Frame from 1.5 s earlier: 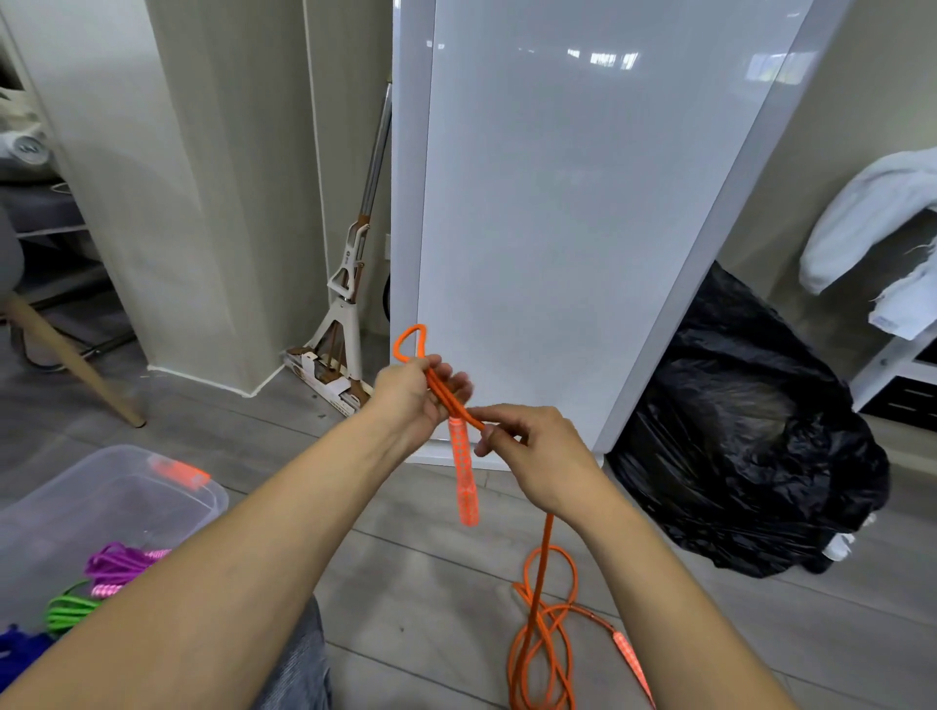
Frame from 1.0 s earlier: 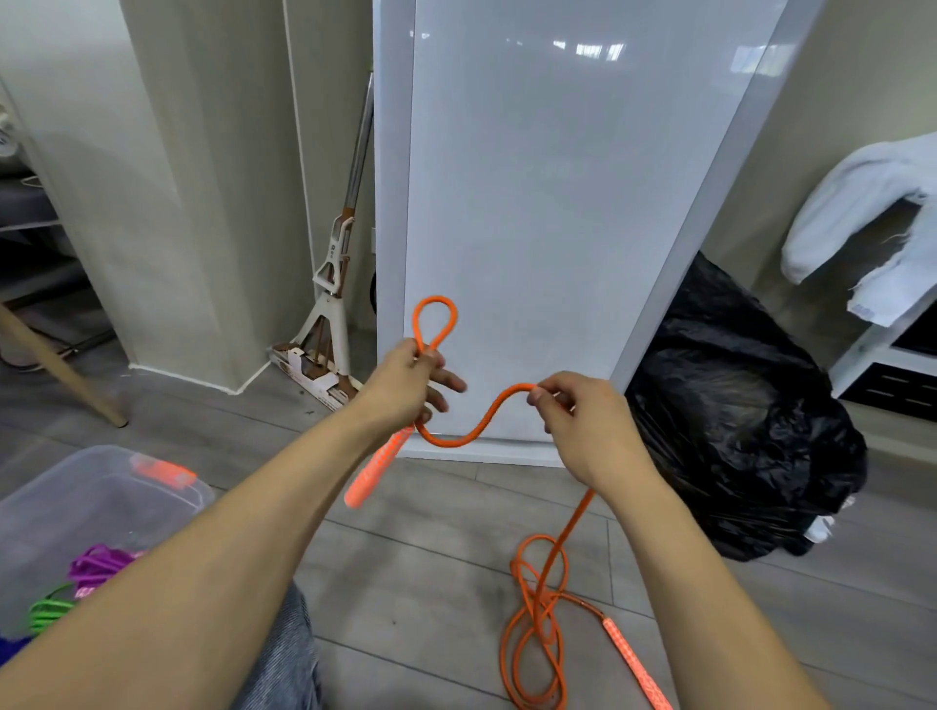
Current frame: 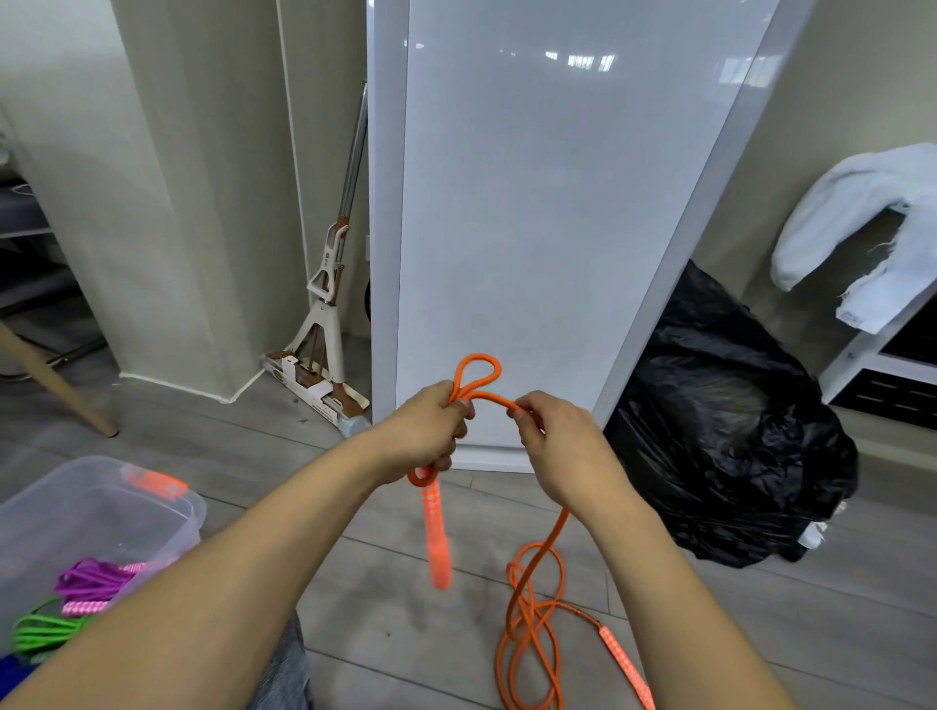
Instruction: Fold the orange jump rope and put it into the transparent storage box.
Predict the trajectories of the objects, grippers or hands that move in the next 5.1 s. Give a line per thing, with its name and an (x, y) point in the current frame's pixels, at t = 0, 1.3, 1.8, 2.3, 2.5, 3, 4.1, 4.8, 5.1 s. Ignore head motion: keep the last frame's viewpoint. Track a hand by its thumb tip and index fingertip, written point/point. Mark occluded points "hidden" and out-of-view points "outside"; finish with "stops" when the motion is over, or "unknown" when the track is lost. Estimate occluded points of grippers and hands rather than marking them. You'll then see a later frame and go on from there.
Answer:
orange jump rope: (466, 392) (444, 394) (375, 412) (475, 402) (478, 407) (432, 390) (458, 399) (389, 352) (474, 390)
left hand: (455, 396)/(465, 409) (438, 371)/(453, 373) (349, 354)/(359, 354) (481, 383)/(490, 396) (486, 408)/(498, 424) (419, 390)/(435, 394) (464, 377)/(476, 388) (403, 349)/(408, 355) (482, 384)/(486, 394)
right hand: (522, 405)/(515, 416) (477, 407)/(476, 421) (530, 429)/(531, 446) (505, 398)/(507, 409) (506, 399)/(508, 407) (521, 432)/(519, 455) (475, 409)/(466, 424) (545, 423)/(544, 445) (503, 405)/(503, 424)

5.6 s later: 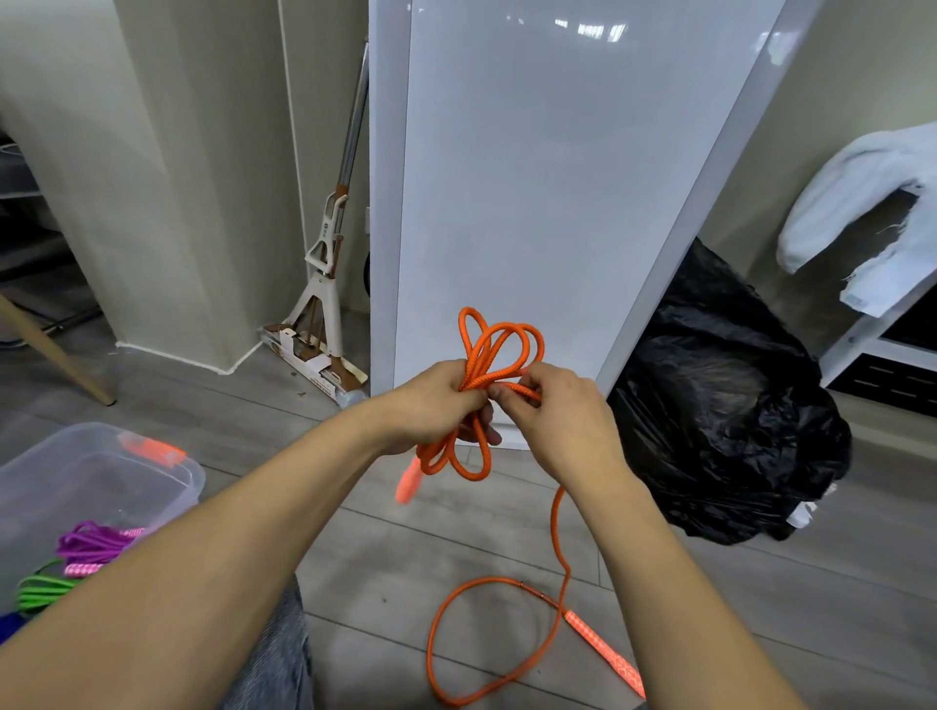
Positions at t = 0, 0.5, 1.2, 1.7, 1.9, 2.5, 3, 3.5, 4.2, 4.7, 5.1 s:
orange jump rope: (479, 384) (390, 338) (468, 370) (394, 342) (363, 316) (486, 367) (451, 334) (410, 351) (459, 362) (394, 329) (473, 368)
left hand: (484, 387)/(492, 395) (392, 345)/(404, 343) (482, 372)/(492, 384) (397, 321)/(398, 326) (370, 310)/(378, 318) (499, 362)/(510, 359) (461, 344)/(464, 341) (423, 356)/(422, 355) (463, 351)/(471, 358) (401, 329)/(405, 330) (486, 365)/(489, 370)
right hand: (496, 377)/(513, 398) (576, 372)/(574, 398) (487, 383)/(476, 403) (469, 415)/(467, 450) (521, 440)/(521, 467) (514, 364)/(504, 378) (519, 371)/(520, 397) (575, 367)/(563, 387) (488, 377)/(473, 398) (520, 437)/(524, 463) (506, 377)/(505, 396)

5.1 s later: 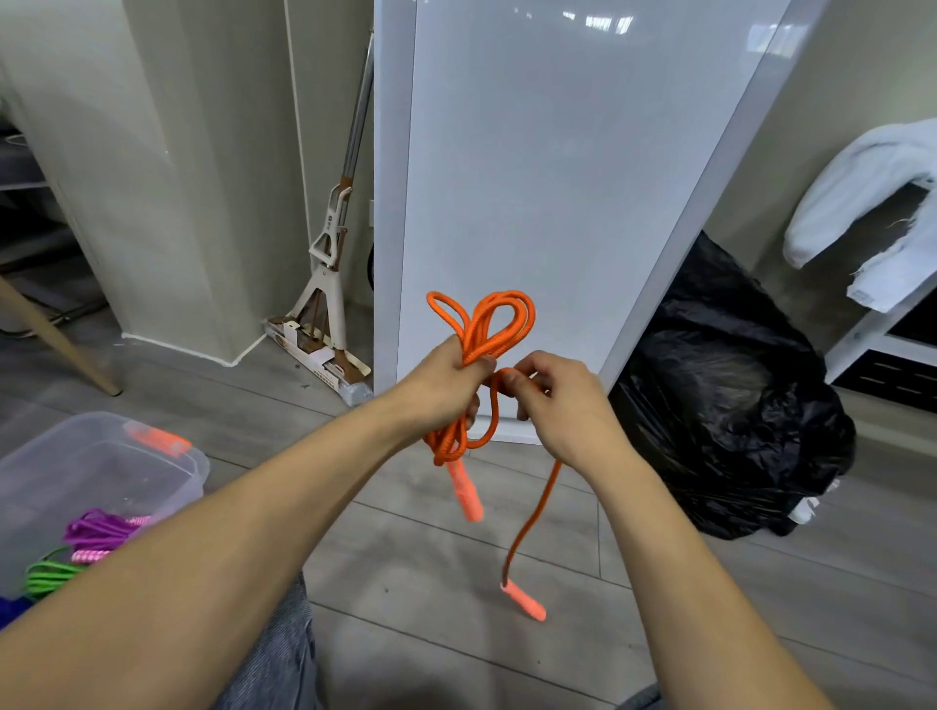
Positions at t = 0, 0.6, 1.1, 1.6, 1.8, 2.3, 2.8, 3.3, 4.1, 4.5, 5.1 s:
orange jump rope: (476, 359) (471, 364) (453, 374) (543, 409) (532, 373) (492, 373) (525, 395) (488, 413) (436, 324) (457, 360) (478, 365)
left hand: (489, 355)/(491, 361) (488, 368)/(484, 372) (442, 394)/(433, 376) (533, 428)/(523, 416) (526, 387)/(526, 364) (474, 376)/(477, 361) (509, 409)/(520, 381) (478, 423)/(482, 401) (444, 332)/(437, 331) (471, 383)/(450, 361) (495, 375)/(475, 359)
right hand: (509, 368)/(507, 387) (513, 374)/(504, 390) (513, 395)/(505, 401) (563, 372)/(555, 369) (553, 381)/(541, 394) (506, 412)/(487, 424) (545, 383)/(537, 381) (520, 410)/(514, 416) (545, 430)/(540, 450) (566, 343)/(544, 345) (569, 320)/(572, 333)

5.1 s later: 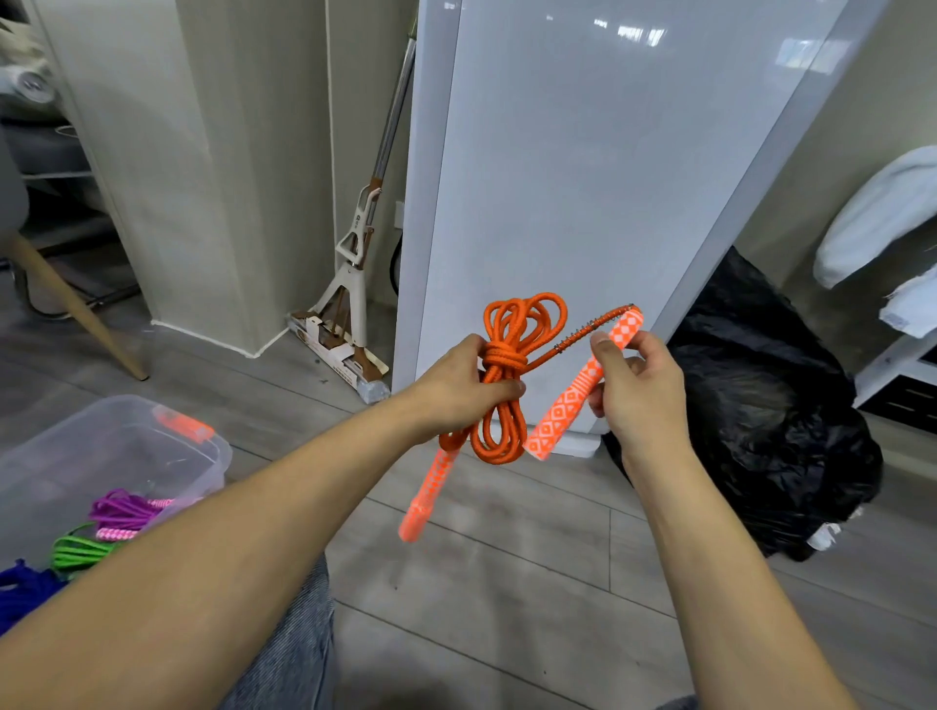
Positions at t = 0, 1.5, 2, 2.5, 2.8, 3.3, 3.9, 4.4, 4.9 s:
orange jump rope: (505, 369) (486, 348) (477, 344) (459, 343) (458, 338) (447, 336) (359, 341) (281, 396) (238, 408)
left hand: (522, 380)/(502, 364) (501, 322)/(507, 337) (494, 328)/(495, 338) (457, 318)/(463, 323) (454, 315)/(457, 324) (439, 300)/(446, 311) (348, 316)/(339, 304) (302, 362)/(290, 370) (233, 452)/(226, 407)
right hand: (600, 330)/(603, 343) (584, 347)/(578, 364) (535, 340)/(539, 346) (488, 389)/(514, 389) (466, 387)/(476, 404) (434, 462)/(481, 412) (432, 434)/(450, 451) (419, 474)/(430, 455) (276, 439)/(269, 391)

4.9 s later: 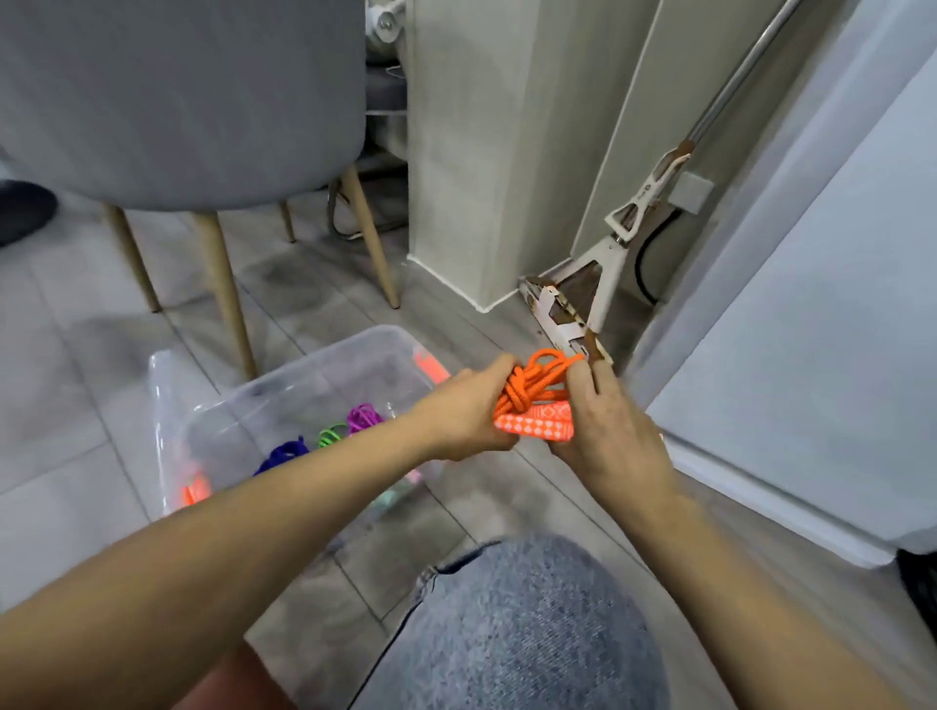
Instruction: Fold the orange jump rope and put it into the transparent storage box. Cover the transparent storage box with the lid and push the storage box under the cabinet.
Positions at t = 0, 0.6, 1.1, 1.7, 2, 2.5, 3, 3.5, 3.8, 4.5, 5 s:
orange jump rope: (530, 395) (397, 385) (400, 421) (416, 434) (403, 459) (593, 514) stops
transparent storage box: (315, 432) (315, 432) (315, 432) (315, 432) (315, 432) (315, 432) (346, 424) (465, 448) (549, 482) (565, 490) (583, 491)
transparent lid with orange handle: (170, 425) (170, 425) (170, 425) (170, 425) (170, 425) (170, 425) (188, 454) (348, 384) (452, 414) (550, 459) (573, 466)
left hand: (514, 441)/(516, 389) (376, 373)/(388, 359) (383, 406)/(388, 410) (402, 419)/(409, 416) (392, 442)/(405, 430) (351, 431)/(360, 405) (202, 458)/(173, 435) (324, 453)/(332, 400) (433, 462)/(467, 416) (515, 534)/(531, 498) (455, 467)/(459, 452)
right hand: (555, 440)/(568, 388) (416, 424)/(409, 395) (425, 431)/(424, 421) (431, 428)/(430, 422) (428, 431)/(434, 426) (437, 426)/(444, 408) (457, 423)/(468, 422) (579, 501)/(582, 503) (650, 558)/(651, 557) (672, 536)/(694, 519) (690, 561)/(718, 560)

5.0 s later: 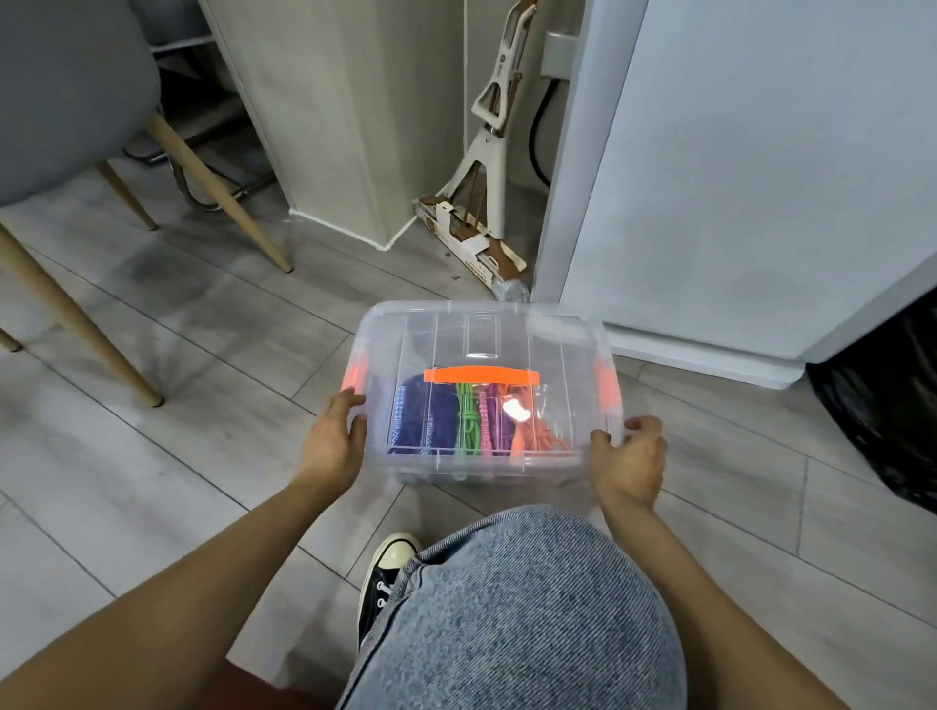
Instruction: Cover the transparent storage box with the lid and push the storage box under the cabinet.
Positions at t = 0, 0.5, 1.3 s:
transparent storage box: (483, 403) (614, 426) (667, 424)
transparent lid with orange handle: (482, 381) (623, 405) (684, 403)
left hand: (360, 417)/(363, 401) (493, 387)/(483, 406) (560, 373)/(551, 362)
right hand: (607, 435)/(632, 426) (761, 499)/(791, 496) (808, 479)/(833, 477)

